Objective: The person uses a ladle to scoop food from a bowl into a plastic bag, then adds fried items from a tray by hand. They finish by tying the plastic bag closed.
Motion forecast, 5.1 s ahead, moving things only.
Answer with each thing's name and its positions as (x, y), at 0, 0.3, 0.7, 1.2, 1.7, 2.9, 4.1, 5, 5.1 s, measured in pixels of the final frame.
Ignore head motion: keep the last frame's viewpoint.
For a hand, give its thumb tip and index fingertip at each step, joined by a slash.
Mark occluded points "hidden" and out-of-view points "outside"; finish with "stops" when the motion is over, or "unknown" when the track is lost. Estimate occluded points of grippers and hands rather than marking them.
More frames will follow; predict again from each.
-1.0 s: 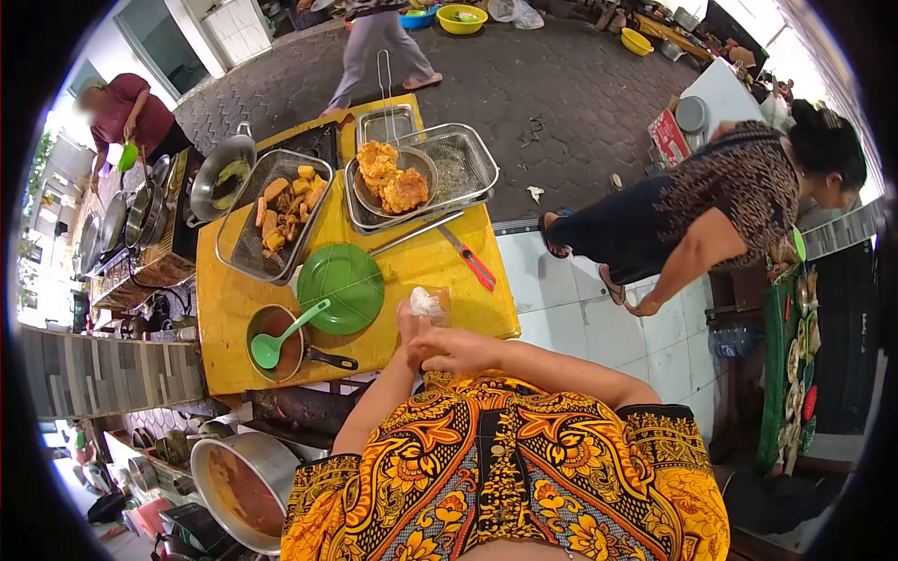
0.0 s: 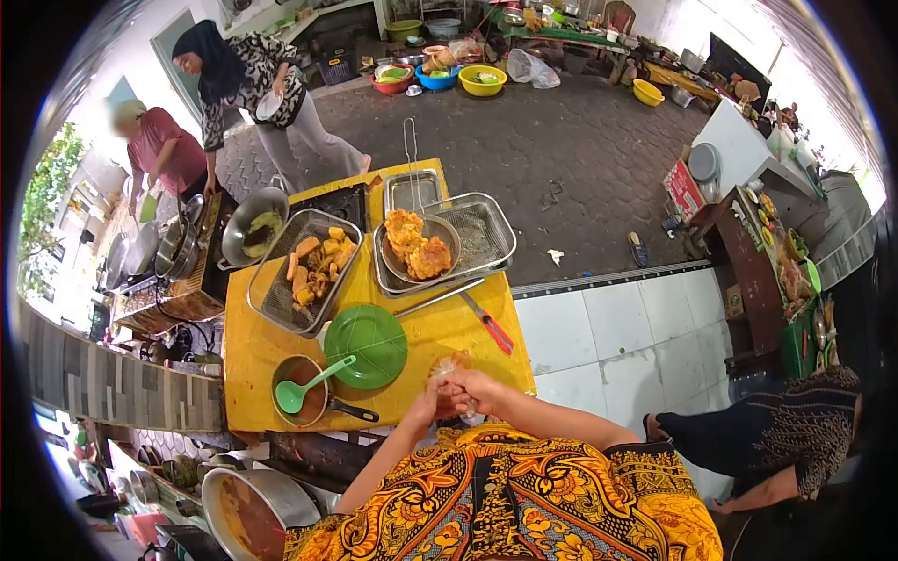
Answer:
left hand: (439, 379)/(454, 390) (443, 375)/(454, 382) (440, 375)/(438, 363) (440, 378)/(446, 373) (450, 383)/(452, 376) (443, 367)/(441, 364) (447, 368)/(450, 363) (452, 368)/(451, 354) (451, 367)/(449, 353)
right hand: (449, 373)/(442, 383) (456, 415)/(452, 416) (454, 369)/(459, 360) (452, 359)/(455, 354) (452, 366)/(458, 352) (443, 372)/(446, 355) (458, 367)/(456, 358) (451, 374)/(456, 370) (452, 369)/(458, 370)

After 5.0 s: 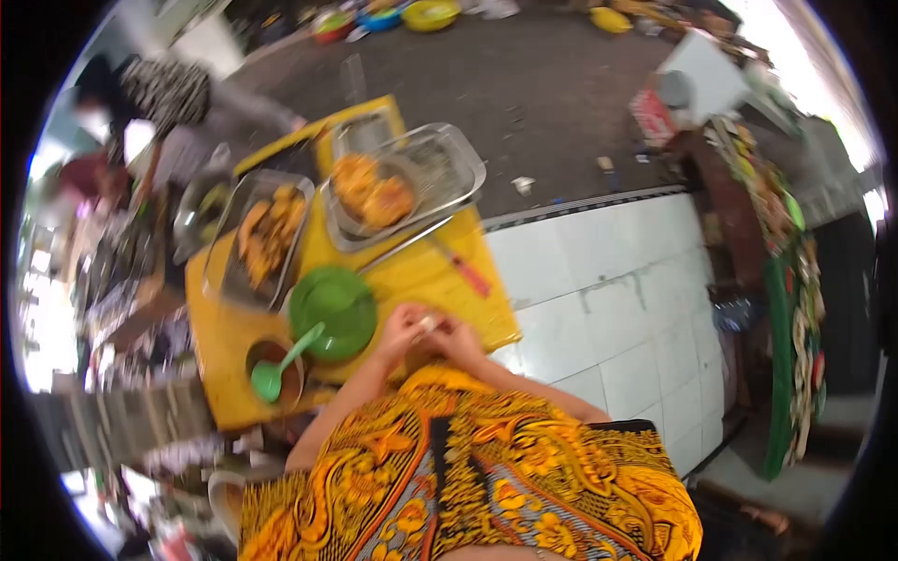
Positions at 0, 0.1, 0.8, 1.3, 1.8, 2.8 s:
left hand: (427, 325)/(424, 309) (426, 323)/(422, 308) (418, 325)/(418, 311) (424, 320)/(427, 309) (435, 336)/(439, 321) (438, 349)/(443, 331)
right hand: (428, 330)/(432, 325) (428, 326)/(434, 325) (430, 324)/(435, 323) (424, 331)/(428, 322) (438, 313)/(438, 319) (433, 354)/(438, 356)

